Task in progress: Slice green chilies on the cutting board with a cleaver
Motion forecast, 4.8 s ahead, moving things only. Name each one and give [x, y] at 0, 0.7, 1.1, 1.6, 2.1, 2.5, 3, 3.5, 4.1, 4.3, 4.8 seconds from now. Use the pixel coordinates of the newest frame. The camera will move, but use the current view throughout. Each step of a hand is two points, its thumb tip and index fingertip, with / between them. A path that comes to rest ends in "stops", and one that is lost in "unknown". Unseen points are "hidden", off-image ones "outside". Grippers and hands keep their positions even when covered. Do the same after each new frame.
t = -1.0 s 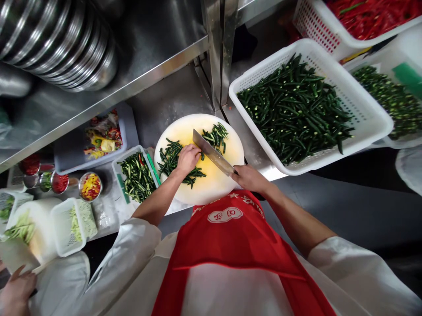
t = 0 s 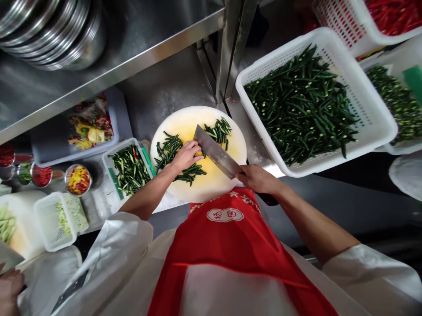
steel cleaver: [218, 154] [211, 153] [214, 152] [217, 152] [223, 162] [224, 159] [224, 159] [220, 158] [214, 153] [214, 153] [209, 143]
curved green chili: hidden hidden [185, 149] [188, 143] [186, 142] [200, 148] [203, 154] [204, 154] [202, 154] [202, 154] [203, 149]
left hand: [203, 157]/[202, 153] [190, 158]/[190, 156] [183, 145]/[183, 143] [179, 140]/[176, 138] [177, 139]/[174, 136] [195, 147]/[196, 145] [198, 152]/[201, 152] [202, 154]/[203, 154] [200, 153]/[201, 156] [200, 153]/[202, 156] [192, 155]/[197, 155]
right hand: [238, 175]/[239, 180] [228, 176]/[232, 180] [232, 178]/[235, 183] [236, 177]/[239, 183] [242, 185]/[247, 192] [243, 182]/[247, 189] [242, 182]/[246, 189] [240, 181]/[245, 187] [237, 173]/[242, 178] [236, 173]/[240, 178] [229, 167]/[233, 172]

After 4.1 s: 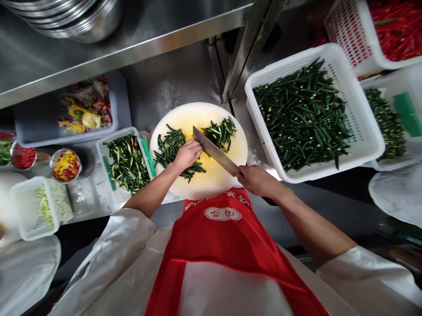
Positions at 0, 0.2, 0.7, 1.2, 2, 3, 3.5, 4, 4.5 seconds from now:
steel cleaver: [216, 152] [216, 152] [213, 141] [219, 154] [213, 147] [222, 159] [222, 157] [227, 161] [209, 145]
left hand: [202, 150]/[202, 153] [201, 150]/[203, 153] [194, 151]/[198, 152] [200, 152]/[202, 154] [196, 152]/[197, 155] [204, 158]/[205, 159] [205, 154]/[206, 154] stops
right hand: [238, 174]/[241, 179] [237, 174]/[240, 179] [230, 167]/[233, 172] [236, 178]/[239, 183] [230, 172]/[232, 177] [241, 183]/[244, 187] [240, 182]/[243, 187] [248, 184]/[250, 191] [226, 171]/[227, 174]

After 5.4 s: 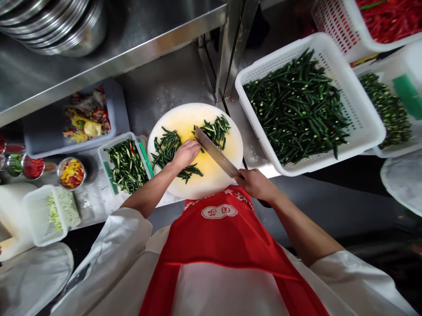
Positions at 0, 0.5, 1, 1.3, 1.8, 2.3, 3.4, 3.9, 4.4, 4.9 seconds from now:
steel cleaver: [217, 154] [216, 151] [205, 143] [213, 142] [217, 154] [216, 155] [216, 154] [215, 158] [206, 145] [216, 153]
green chili: hidden hidden hidden [184, 156] [202, 155] [200, 152] hidden hidden hidden hidden
left hand: [200, 150]/[201, 151] [201, 149]/[203, 151] [201, 150]/[203, 151] [186, 149]/[188, 149] [199, 155]/[202, 156] [199, 151]/[200, 153] [199, 156]/[203, 154] [199, 153]/[200, 155] [193, 151]/[194, 153] [197, 158]/[199, 157]
right hand: [236, 177]/[239, 183] [238, 173]/[241, 180] [223, 165]/[225, 169] [230, 169]/[234, 174] [235, 177]/[239, 183] [236, 178]/[240, 184] [235, 176]/[239, 181] [238, 179]/[242, 186] [225, 168]/[227, 172] [237, 177]/[240, 183]

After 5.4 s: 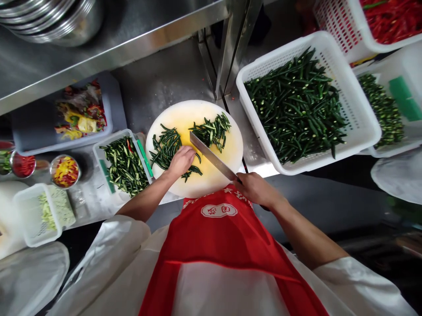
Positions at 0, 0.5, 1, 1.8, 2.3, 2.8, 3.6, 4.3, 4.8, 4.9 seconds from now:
steel cleaver: [214, 158] [214, 158] [198, 143] [216, 156] [216, 156] [216, 154] [214, 154] [215, 153] stops
green chili: hidden hidden hidden hidden hidden hidden [201, 167] [201, 152] stops
left hand: [194, 156]/[197, 156] [196, 155]/[197, 157] [196, 155]/[198, 156] [195, 166]/[196, 170] [196, 150]/[199, 150] [199, 153]/[199, 152] [196, 165]/[199, 166] [198, 151]/[199, 154] stops
right hand: [235, 181]/[239, 187] [235, 179]/[236, 184] [216, 166]/[217, 170] [238, 178]/[239, 182] [236, 179]/[238, 184] [238, 177]/[239, 183] [236, 176]/[237, 181] [239, 174]/[243, 180] stops

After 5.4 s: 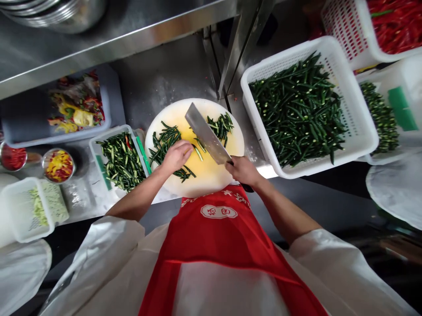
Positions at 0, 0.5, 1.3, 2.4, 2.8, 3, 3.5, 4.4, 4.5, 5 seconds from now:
steel cleaver: [208, 136] [217, 164] [217, 157] [216, 163] [215, 156] [217, 158] [205, 148] [215, 155] [215, 156] [219, 160]
green chili: hidden [181, 158] [203, 156] hidden hidden hidden hidden hidden hidden hidden
green chili: hidden hidden [193, 175] [191, 173] [201, 155] [201, 154] [198, 154] hidden hidden hidden
left hand: [191, 150]/[193, 152] [182, 159]/[181, 160] [200, 156]/[201, 156] [190, 169]/[192, 171] [199, 155]/[200, 156] [199, 155]/[200, 156] [191, 158]/[192, 160] [202, 160]/[204, 158] stops
right hand: [226, 164]/[228, 170] [238, 185]/[241, 192] [237, 180]/[240, 186] [240, 181]/[242, 186] [236, 179]/[239, 184] [240, 180]/[243, 186] [226, 172]/[228, 177] [236, 178]/[239, 185] [237, 179]/[239, 186] [240, 182]/[243, 189]

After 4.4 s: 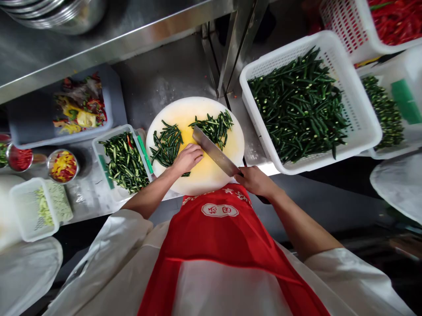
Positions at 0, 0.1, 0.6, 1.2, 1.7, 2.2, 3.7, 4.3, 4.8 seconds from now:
steel cleaver: [216, 152] [216, 154] [220, 157] [213, 151] [218, 155] [224, 160] [206, 149] [219, 160] [216, 152]
green chili: hidden hidden hidden [184, 173] [198, 160] [190, 156] [199, 154] hidden hidden
green chili: hidden hidden hidden hidden hidden hidden [181, 176] [186, 157] [193, 156]
left hand: [202, 157]/[204, 156] [201, 157]/[204, 157] [201, 157]/[203, 157] [190, 160]/[191, 159] [199, 162]/[198, 159] [193, 156]/[191, 153] [197, 152]/[198, 155] [189, 169]/[187, 172] unknown
right hand: [236, 175]/[240, 181] [237, 176]/[240, 182] [241, 178]/[244, 185] [233, 176]/[234, 181] [237, 178]/[240, 185] [235, 180]/[243, 188] [228, 174]/[227, 176] [240, 182]/[240, 187] [240, 180]/[240, 178]

